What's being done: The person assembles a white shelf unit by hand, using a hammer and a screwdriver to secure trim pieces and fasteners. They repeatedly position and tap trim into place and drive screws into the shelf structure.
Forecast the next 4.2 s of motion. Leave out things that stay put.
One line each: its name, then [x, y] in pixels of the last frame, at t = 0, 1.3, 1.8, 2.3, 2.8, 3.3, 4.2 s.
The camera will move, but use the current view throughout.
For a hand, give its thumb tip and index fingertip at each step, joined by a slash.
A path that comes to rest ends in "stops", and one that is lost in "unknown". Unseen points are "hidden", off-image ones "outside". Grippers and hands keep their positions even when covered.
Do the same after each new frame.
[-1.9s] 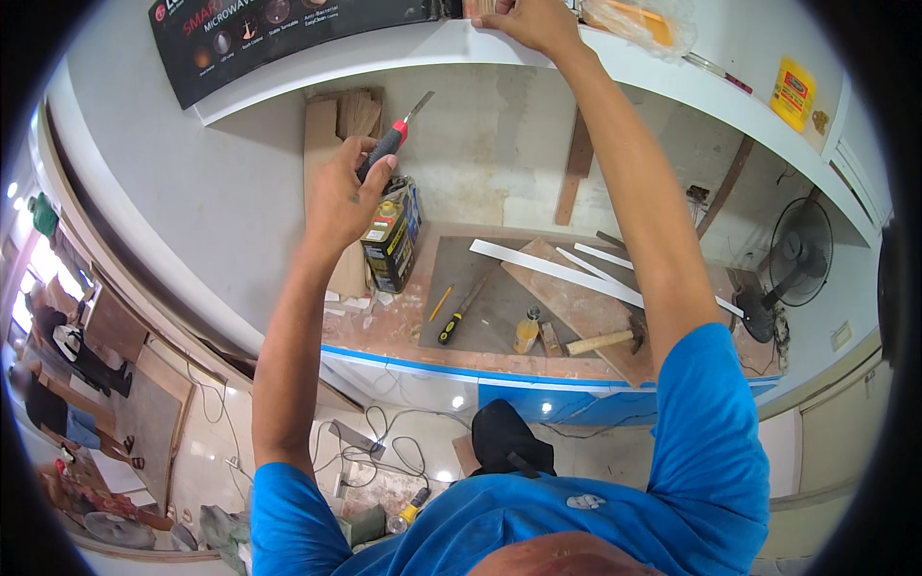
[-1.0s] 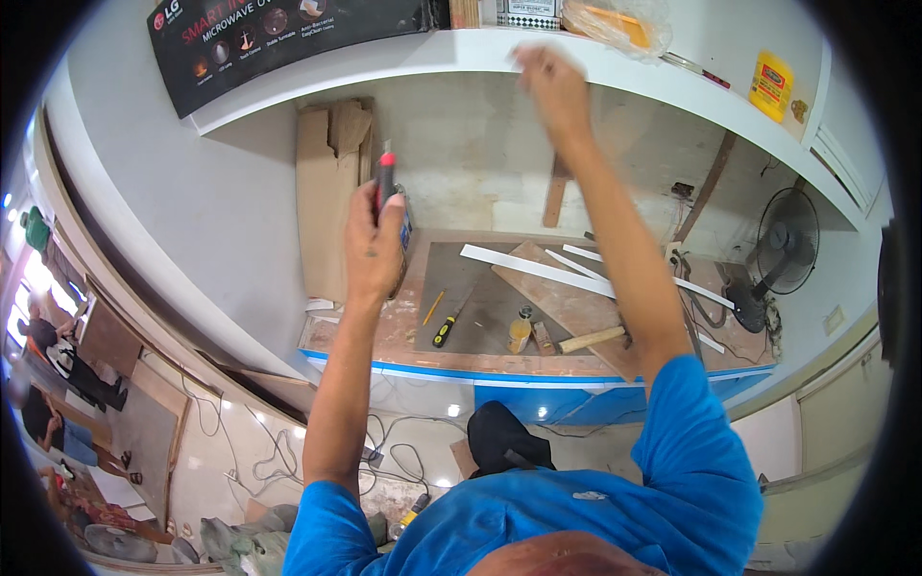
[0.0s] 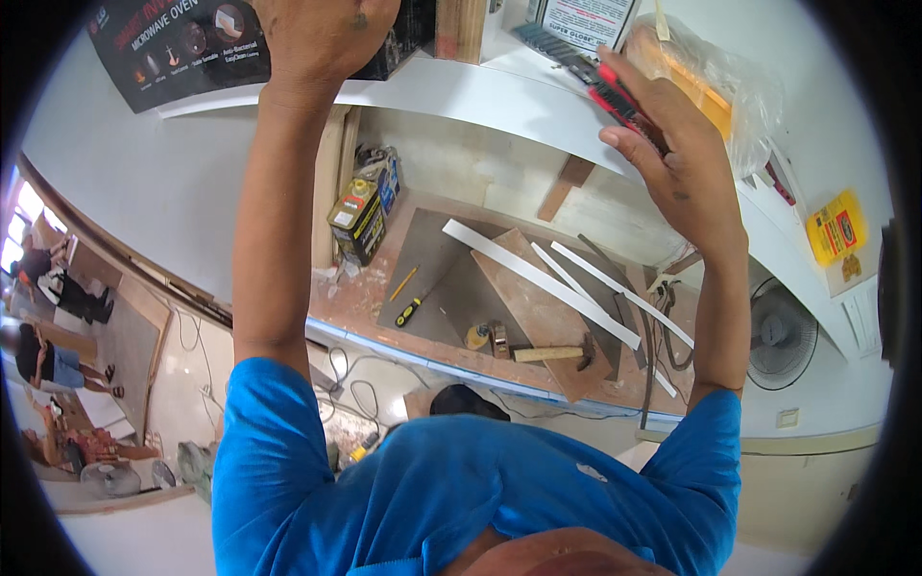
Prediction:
red and black utility knife: [605, 89] [543, 67] [545, 70] [535, 78] [537, 68] [552, 74] [537, 67]
right hand: [610, 131]/[606, 56] [577, 92]/[539, 54] [572, 99]/[535, 55] [568, 107]/[535, 56] [571, 99]/[539, 56] [581, 99]/[550, 53] [569, 98]/[534, 53]

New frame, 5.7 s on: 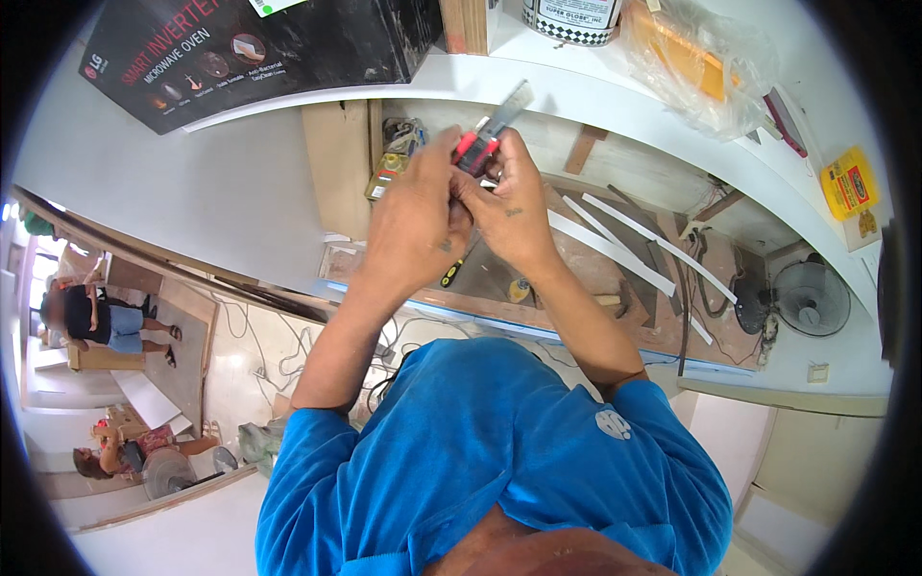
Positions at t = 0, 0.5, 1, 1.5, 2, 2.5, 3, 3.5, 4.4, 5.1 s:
red and black utility knife: [478, 144] [428, 107] [418, 102] [415, 100] [409, 103] [404, 106] [426, 108] [433, 107] [410, 103] [407, 103]
left hand: [462, 204]/[453, 127] [425, 141]/[395, 97] [407, 134]/[380, 115] [399, 134]/[375, 116] [401, 136]/[373, 122] [395, 140]/[368, 131] [417, 139]/[386, 127] [423, 137]/[397, 113] [399, 130]/[367, 115] [396, 134]/[372, 110]
right hand: [449, 166]/[464, 147] [462, 79]/[448, 116] [443, 74]/[429, 108] [441, 72]/[421, 107] [435, 73]/[417, 112] [429, 74]/[412, 115] [452, 76]/[432, 112] [467, 76]/[444, 114] [441, 71]/[419, 115] [438, 70]/[414, 108]

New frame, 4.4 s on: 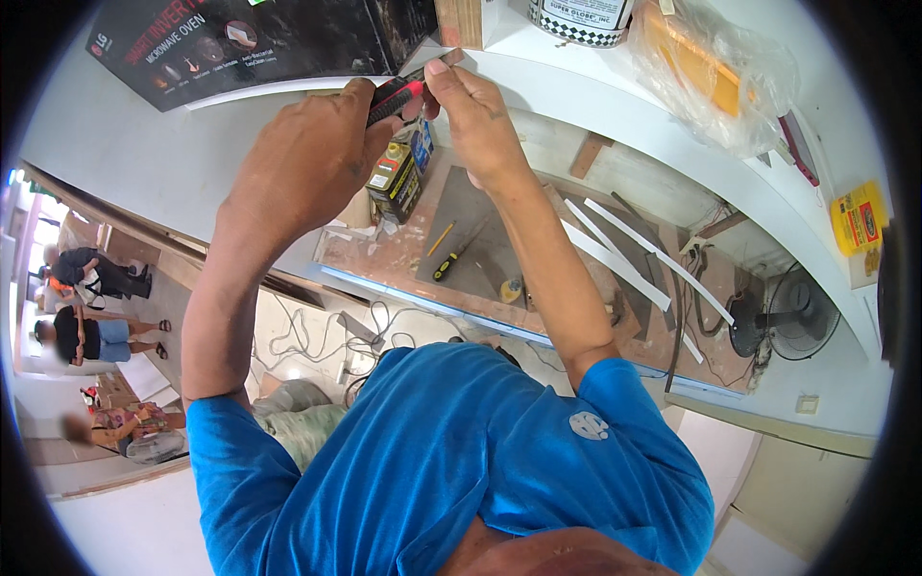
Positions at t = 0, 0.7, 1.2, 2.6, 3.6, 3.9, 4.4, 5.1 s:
red and black utility knife: [401, 95] [399, 95] [371, 211] [423, 271] [427, 284] [424, 282] [429, 275] [410, 111]
small white trim piece: hidden hidden [490, 61] [516, 52] [524, 44] [524, 44] [552, 48] hidden
left hand: [386, 122]/[356, 105] [384, 126]/[363, 100] [374, 231]/[356, 218] [425, 291]/[419, 273] [431, 303]/[417, 296] [426, 304]/[417, 293] [432, 291]/[425, 282] [403, 138]/[390, 104]
right hand: [434, 64]/[411, 107] [432, 62]/[407, 100] [462, 51]/[492, 36] [496, 81]/[479, 50] [514, 79]/[483, 52] [511, 82]/[482, 56] [533, 84]/[517, 46] [455, 81]/[447, 104]

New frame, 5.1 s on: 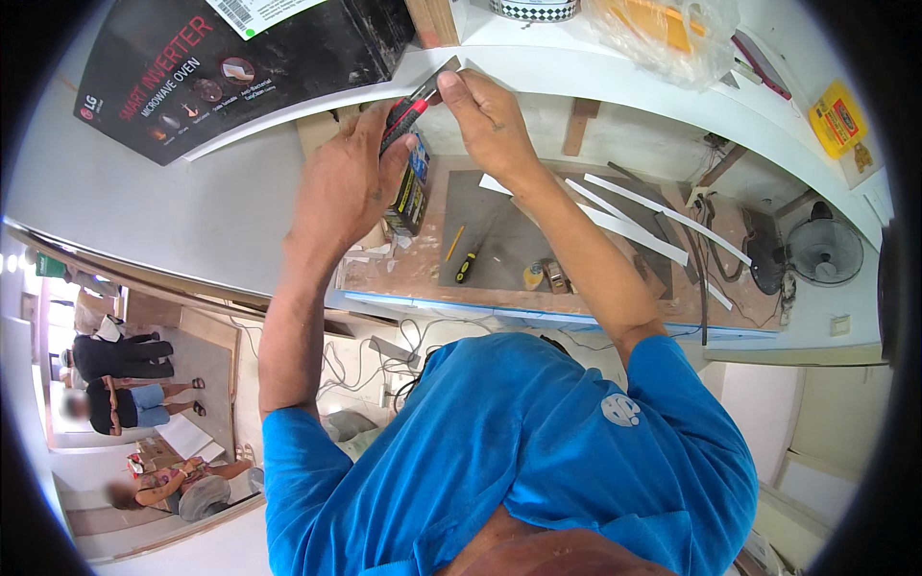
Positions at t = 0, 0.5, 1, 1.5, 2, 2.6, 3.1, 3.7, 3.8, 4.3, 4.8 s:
red and black utility knife: [409, 112] [407, 95] [409, 95] [407, 92] [394, 176] [439, 270] [439, 280] [432, 273] [425, 277] [463, 277] [491, 283]
small white trim piece: hidden hidden hidden hidden [489, 82] [481, 41] [465, 49] hidden hidden hidden hidden
left hand: [408, 136]/[389, 109] [402, 121]/[384, 92] [401, 120]/[386, 92] [400, 119]/[383, 92] [396, 200]/[382, 175] [446, 284]/[436, 269] [442, 297]/[438, 276] [437, 284]/[423, 269] [437, 293]/[427, 281] [465, 293]/[455, 284] [488, 298]/[483, 285]
right hand: [443, 77]/[440, 101] [443, 64]/[439, 85] [445, 65]/[440, 83] [441, 64]/[430, 86] [461, 75]/[471, 67] [442, 32]/[473, 24] [419, 42]/[464, 29] [421, 46]/[459, 43] [449, 37]/[470, 40] [619, 104]/[628, 106] [700, 142]/[751, 117]

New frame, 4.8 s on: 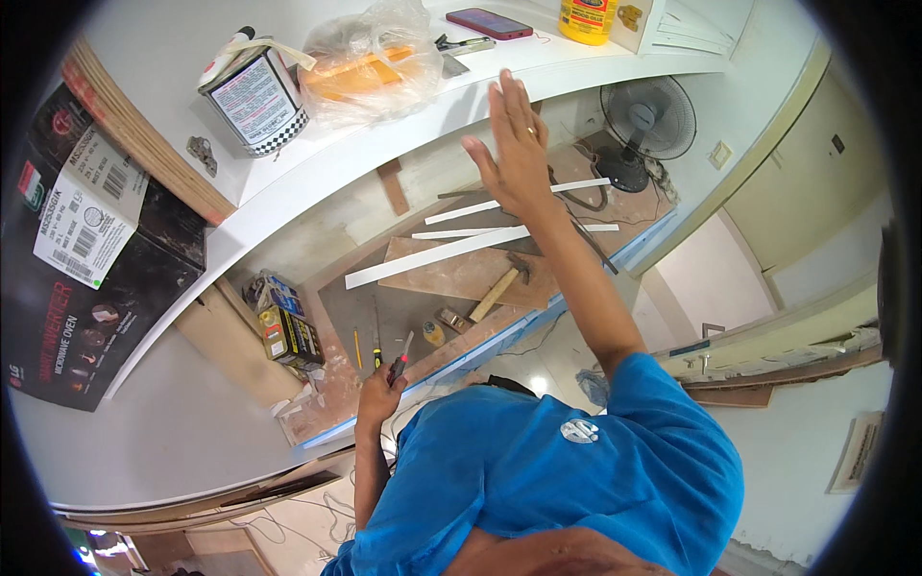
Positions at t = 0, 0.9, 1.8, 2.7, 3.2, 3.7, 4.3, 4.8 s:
red and black utility knife: [399, 366] [371, 385] [284, 305] [367, 268] [552, 345] [586, 404] [588, 257] [288, 204]
claw hammer with wooden handle: [500, 288] [500, 288] [500, 288] [500, 288] [500, 288] [509, 279] [488, 286] [355, 365]
small white trim piece: hidden [254, 206] [280, 219] hidden hidden hidden hidden hidden
left hand: [405, 379]/[395, 372] [382, 396]/[371, 396] [302, 309]/[286, 298] [382, 303]/[329, 274] [430, 372]/[427, 362] [494, 312]/[489, 295] [497, 330]/[489, 323] [390, 373]/[381, 369]
right hand: [467, 141]/[495, 85] [262, 235]/[233, 223] [267, 223]/[258, 213] [363, 287]/[356, 289] [548, 346]/[542, 345] [580, 402]/[582, 405] [583, 271]/[578, 252] [309, 217]/[286, 186]

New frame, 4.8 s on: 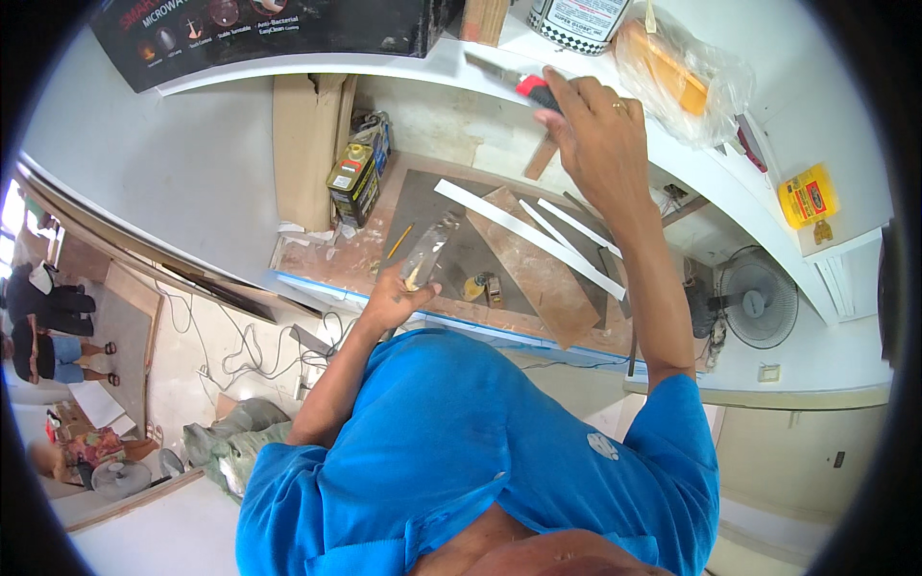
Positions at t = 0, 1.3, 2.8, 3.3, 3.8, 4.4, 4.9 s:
red and black utility knife: [536, 89] [530, 69] stops
claw hammer with wooden handle: [426, 259] [417, 205] [423, 213] [432, 219] [423, 216] [426, 186] [423, 167]
left hand: [439, 290]/[432, 280] [446, 241]/[432, 227] [442, 250]/[430, 237] [447, 255]/[436, 242] [443, 252]/[434, 244] [450, 220]/[440, 207] [454, 206]/[444, 193]
right hand: [541, 116]/[550, 76] [536, 90]/[550, 59] [539, 86]/[554, 59] [542, 86]/[551, 54] [541, 85]/[555, 60] stops

